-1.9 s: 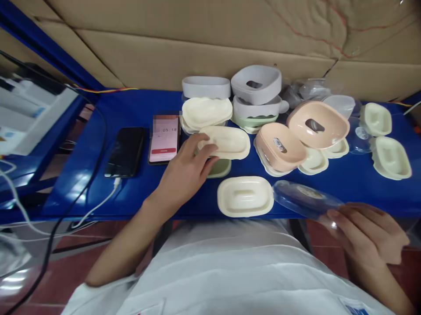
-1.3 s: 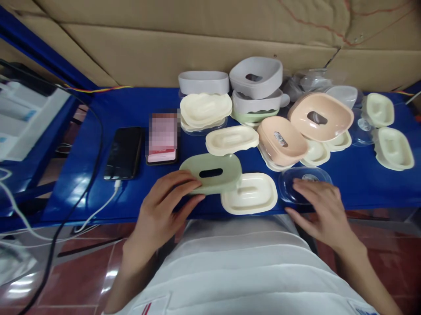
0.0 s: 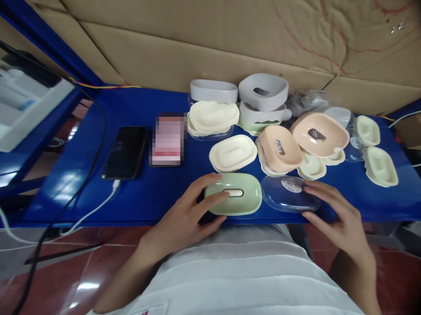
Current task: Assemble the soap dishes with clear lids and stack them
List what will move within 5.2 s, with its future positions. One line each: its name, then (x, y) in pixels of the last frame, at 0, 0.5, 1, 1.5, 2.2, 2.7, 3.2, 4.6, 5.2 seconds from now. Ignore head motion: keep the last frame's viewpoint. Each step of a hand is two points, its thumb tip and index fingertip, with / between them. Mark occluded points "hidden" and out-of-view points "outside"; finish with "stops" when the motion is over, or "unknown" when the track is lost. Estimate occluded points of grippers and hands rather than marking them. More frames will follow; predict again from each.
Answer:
green soap dish shell: (233, 193) (234, 196) (237, 200) (237, 199) (151, 101) (150, 98) (148, 103) stops
clear lid: (290, 192) (296, 196) (238, 196) (237, 196) (147, 89) (148, 91) (144, 91) stops
cream soap tray: (233, 153) (233, 153) (233, 153) (233, 153) (233, 153) (224, 172) (231, 173) hidden hidden
peach soap dish shell: (280, 148) (280, 148) (280, 148) (280, 148) (280, 148) (280, 148) (272, 147) (232, 174) (232, 172)
clear lid: hidden hidden hidden hidden hidden hidden hidden (270, 158) (233, 169)
left hand: (221, 212)/(230, 197) (223, 216)/(229, 187) (228, 224)/(231, 184) (227, 219)/(230, 185) (166, 129)/(119, 81) (159, 109)/(127, 88) (220, 189)/(219, 183) (216, 185)/(230, 163) (216, 188)/(232, 157)
right hand: (303, 211)/(305, 192) (303, 213)/(317, 197) (253, 224)/(247, 206) (255, 221)/(242, 213) (250, 203)/(244, 177) (253, 192)/(245, 178) (274, 176)/(273, 163) (272, 175)/(281, 157) (252, 195)/(240, 176)

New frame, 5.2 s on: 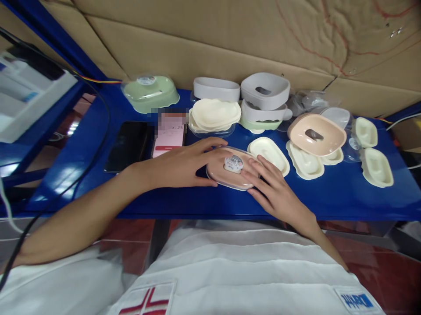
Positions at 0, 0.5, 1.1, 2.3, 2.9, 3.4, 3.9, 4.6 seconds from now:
peach soap dish shell: (232, 169) (225, 163) (143, 77) stops
clear lid: (233, 165) (224, 158) (137, 68) stops
cream soap tray: (269, 155) (269, 155) (267, 156) (252, 161) (250, 162) (249, 162) (247, 161) hidden
cream soap tray: (216, 113) (216, 113) (216, 113) (220, 113) (249, 162) (269, 151) stops
grey soap dish shell: (216, 89) (216, 89) (216, 89) (216, 89) (216, 89) (215, 92) (238, 117) (241, 172)
left hand: (216, 183)/(232, 154) (213, 173)/(229, 137) (150, 93)/(121, 55) (205, 128)/(209, 120) (223, 161)/(236, 157) (201, 108)/(208, 91) (215, 136)/(217, 129) (225, 190)/(227, 186)
right hand: (251, 191)/(240, 172) (252, 190)/(254, 164) (262, 176)/(257, 160) (264, 182)/(246, 173) (263, 180)/(257, 169) (273, 167)/(276, 153) (260, 180)/(253, 170) (253, 197)/(246, 183)

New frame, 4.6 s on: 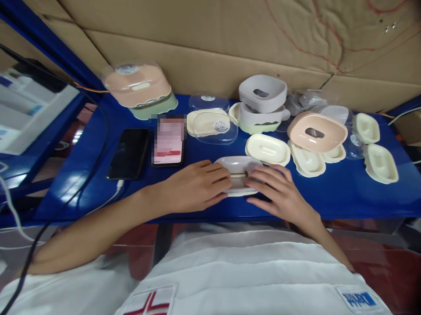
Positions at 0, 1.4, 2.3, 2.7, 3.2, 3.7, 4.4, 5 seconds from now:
cream soap tray: (268, 150) (268, 150) (268, 150) (268, 150) (268, 150) (268, 150) (251, 158) (247, 166)
cream soap tray: (208, 123) (208, 123) (208, 123) (208, 123) (208, 123) (208, 123) (208, 122) (219, 142)
grey soap dish shell: (237, 175) (236, 177) (234, 177) (234, 175) (156, 84) (142, 76) (124, 65) (124, 65)
clear lid: (216, 128) (239, 173) (236, 172) (236, 171) (150, 70) (136, 61) (117, 49) (117, 49)
left hand: (225, 192)/(227, 188) (223, 193)/(224, 169) (221, 198)/(238, 159) (220, 195)/(238, 160) (160, 116)/(133, 49) unknown
right hand: (253, 198)/(245, 185) (251, 193)/(250, 167) (253, 193)/(241, 176) (257, 191)/(243, 177) (252, 193)/(246, 168) (252, 193)/(243, 169) (256, 184)/(246, 166) (257, 185)/(248, 176)

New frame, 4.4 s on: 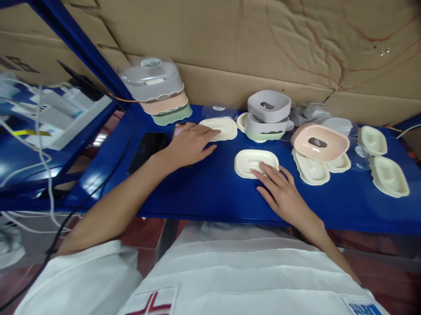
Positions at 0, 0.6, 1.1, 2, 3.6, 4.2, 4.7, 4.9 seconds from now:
cream soap tray: (218, 129) (229, 146) (232, 145) stops
grey soap dish shell: (269, 106) (269, 106) (271, 105) (255, 167) (248, 173) (252, 172) (250, 173) (248, 173)
clear lid: (219, 111) (219, 111) (219, 111) (219, 111) hidden (254, 168) (251, 168) (249, 168)
left hand: (215, 145)/(220, 133) (224, 160)/(233, 158) (248, 117)/(261, 109) (244, 184)/(246, 177) unknown
right hand: (261, 188)/(251, 170) (262, 189)/(253, 179) (261, 188)/(254, 180) (265, 184)/(256, 174) (260, 191)/(250, 181) (259, 191)/(263, 162) (263, 191)/(255, 170) unknown

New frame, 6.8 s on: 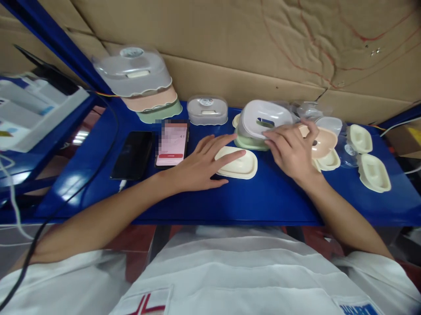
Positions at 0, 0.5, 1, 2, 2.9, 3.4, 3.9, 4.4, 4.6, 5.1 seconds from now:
grey soap dish shell: (265, 122) (239, 165) (238, 157) (232, 155) (235, 158) (233, 156) (232, 157) (208, 103) (207, 100) (204, 99)
clear lid: hidden hidden hidden hidden (243, 153) (235, 152) (234, 152) (208, 95) (206, 92) (204, 91)
left hand: (226, 176)/(245, 155) (225, 176)/(236, 168) (226, 171)/(237, 156) (219, 168)/(228, 155) (229, 173)/(235, 143) (229, 174)/(233, 139) (228, 174)/(232, 140) (211, 118)/(195, 83) (208, 112)/(194, 81) (226, 146)/(240, 130)
right hand: (269, 141)/(261, 135) (243, 182)/(232, 174) (243, 173)/(234, 166) (270, 143)/(269, 131) (268, 139)/(261, 128) (242, 172)/(236, 149) (240, 174)/(231, 151) (249, 159)/(250, 134) (249, 156)/(251, 134) (259, 154)/(255, 144)

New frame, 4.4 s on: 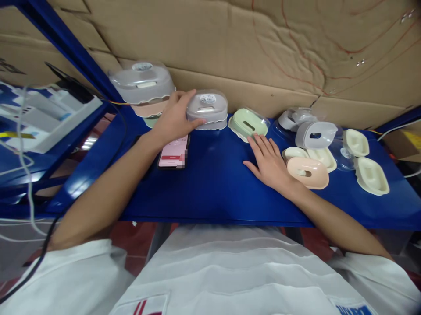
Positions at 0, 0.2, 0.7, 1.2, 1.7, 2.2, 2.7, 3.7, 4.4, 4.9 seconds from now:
green soap dish shell: (249, 125) (249, 125) (253, 141) (253, 142) (236, 150) (232, 150) (230, 157) (230, 155) (224, 107) (209, 91)
cream soap tray: (234, 127) (234, 127) (239, 126) (237, 153) hidden hidden hidden hidden hidden hidden
clear lid: (252, 124) (252, 124) (252, 124) (252, 124) (252, 124) (252, 124) (250, 135) (229, 149) (221, 98) (207, 82)
left hand: (210, 123)/(196, 92) (208, 117)/(195, 89) (224, 148)/(237, 133) (230, 167)/(242, 161) (224, 165)/(232, 154) (225, 165)/(230, 155) (221, 172)/(225, 163) (225, 170)/(225, 135) (220, 128)/(212, 93) (209, 98)/(200, 71)
right hand: (246, 160)/(246, 137) (246, 158)/(248, 137) (255, 156)/(251, 146) (258, 154)/(253, 145) (246, 161)/(238, 155) (244, 162)/(240, 157) (250, 146)/(248, 126) (235, 167)/(229, 147) (265, 144)/(267, 112) (311, 173)/(304, 153)

